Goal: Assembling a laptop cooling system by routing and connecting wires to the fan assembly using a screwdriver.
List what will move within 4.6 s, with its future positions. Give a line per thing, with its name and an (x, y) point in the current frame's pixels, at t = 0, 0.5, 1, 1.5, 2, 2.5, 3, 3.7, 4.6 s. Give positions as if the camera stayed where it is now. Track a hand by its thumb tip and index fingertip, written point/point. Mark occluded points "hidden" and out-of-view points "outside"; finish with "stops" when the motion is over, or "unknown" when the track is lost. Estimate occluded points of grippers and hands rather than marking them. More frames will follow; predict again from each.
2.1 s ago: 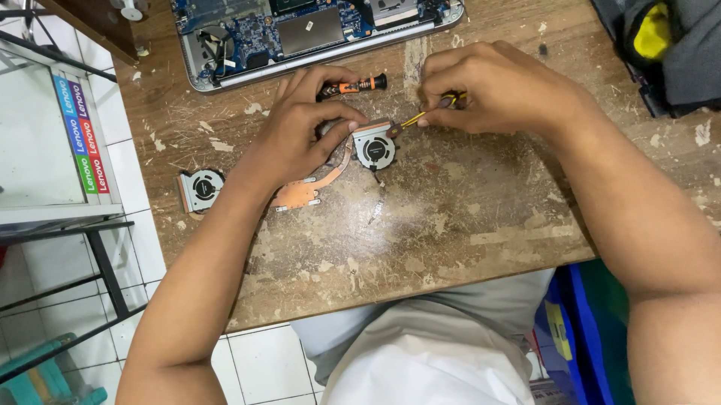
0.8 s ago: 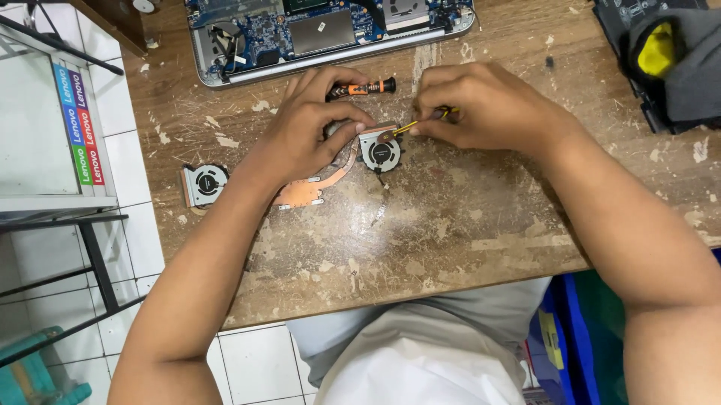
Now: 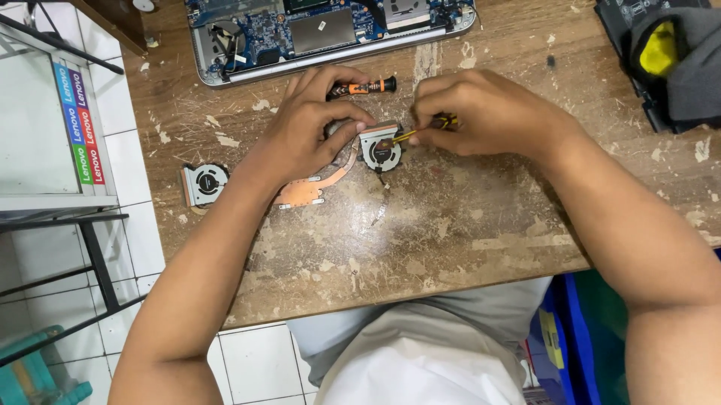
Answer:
small yellow-handled brush: (417, 132) (422, 139) (416, 127) (406, 149) (415, 131) (404, 132) (407, 147) (402, 152) (425, 137)
right hand: (418, 142)/(430, 138) (422, 149)/(428, 144) (411, 137)/(426, 136) (406, 154)/(414, 153) (412, 145)/(423, 144) (402, 143)/(411, 141) (401, 156)/(410, 154) (396, 156)/(408, 154) (424, 149)/(434, 147)

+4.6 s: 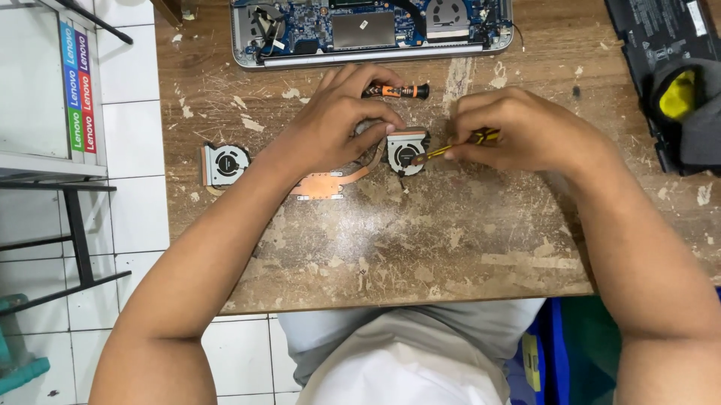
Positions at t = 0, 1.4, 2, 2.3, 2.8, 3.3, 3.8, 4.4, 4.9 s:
small yellow-handled brush: (453, 146) (438, 156) (452, 133) (443, 150) (451, 134) (431, 146) (440, 146) (426, 150) (435, 152)
right hand: (450, 158)/(460, 157) (435, 166)/(442, 163) (447, 148)/(457, 148) (438, 160)/(446, 159) (443, 149)/(453, 147) (427, 157)/(436, 152) (435, 154)/(443, 153) (422, 159)/(432, 158) (430, 161)/(437, 158)

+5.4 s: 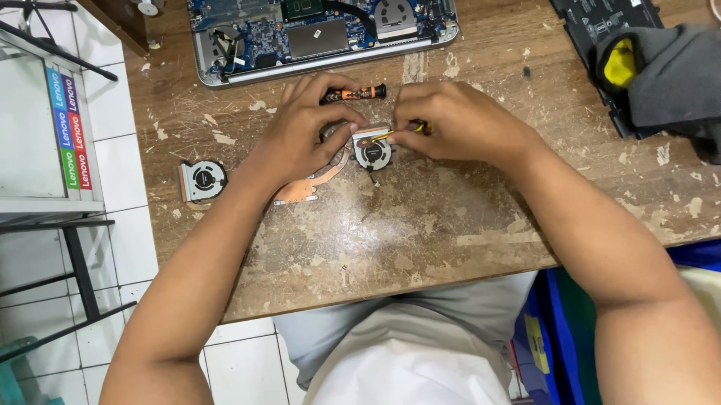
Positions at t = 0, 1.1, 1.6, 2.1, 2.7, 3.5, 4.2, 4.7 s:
small yellow-handled brush: (393, 133) (408, 142) (404, 144) (409, 146) (406, 154) (393, 141) (387, 132) (403, 128)
right hand: (392, 145)/(401, 142) (405, 153)/(414, 149) (403, 156)/(409, 154) (412, 156)/(417, 153) (408, 161)/(414, 159) (390, 146)/(402, 145) (389, 137)/(394, 132) (400, 138)/(417, 135)

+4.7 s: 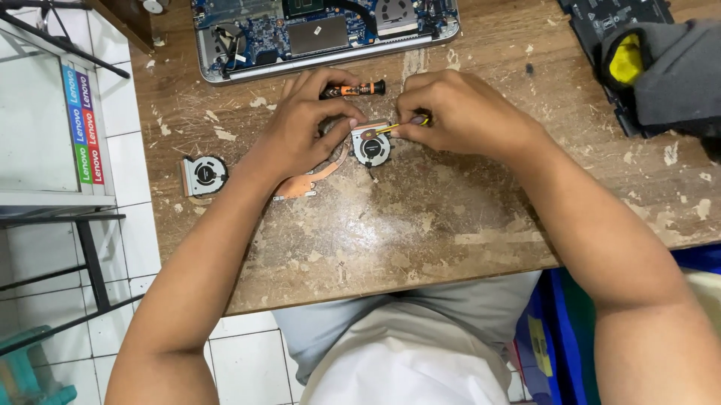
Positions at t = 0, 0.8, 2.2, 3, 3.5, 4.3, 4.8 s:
small yellow-handled brush: (400, 126) (397, 124) (432, 108) (392, 126) (395, 125) (389, 123) (409, 119)
right hand: (397, 136)/(414, 134) (395, 133)/(407, 127) (430, 121)/(442, 116) (390, 136)/(403, 129) (390, 137)/(397, 130) (384, 132)/(398, 126) (409, 130)/(418, 126)

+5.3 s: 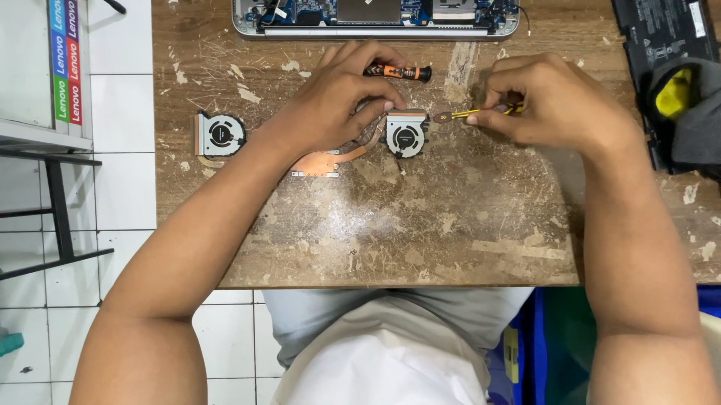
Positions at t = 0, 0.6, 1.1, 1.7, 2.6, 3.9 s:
small yellow-handled brush: (479, 111) (429, 126) (433, 123) (425, 124) (451, 119) (443, 120)
right hand: (476, 124)/(489, 119) (425, 137)/(439, 136) (430, 134)/(443, 135) (422, 137)/(435, 135) (445, 129)/(453, 127) (439, 131)/(454, 131)

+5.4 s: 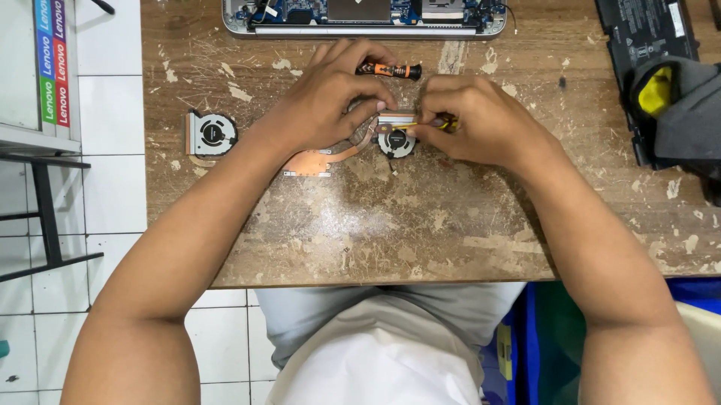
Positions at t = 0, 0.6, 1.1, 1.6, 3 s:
small yellow-handled brush: (419, 126) (445, 143) (452, 126) (440, 124) (434, 123)
left hand: (384, 117)/(394, 110) (386, 130)/(391, 117) (386, 137)/(393, 116) (385, 136)/(391, 116) (385, 121)/(391, 112)
right hand: (412, 138)/(428, 137) (443, 157)/(452, 150) (446, 143)/(457, 138) (436, 135)/(451, 135) (430, 134)/(444, 133)

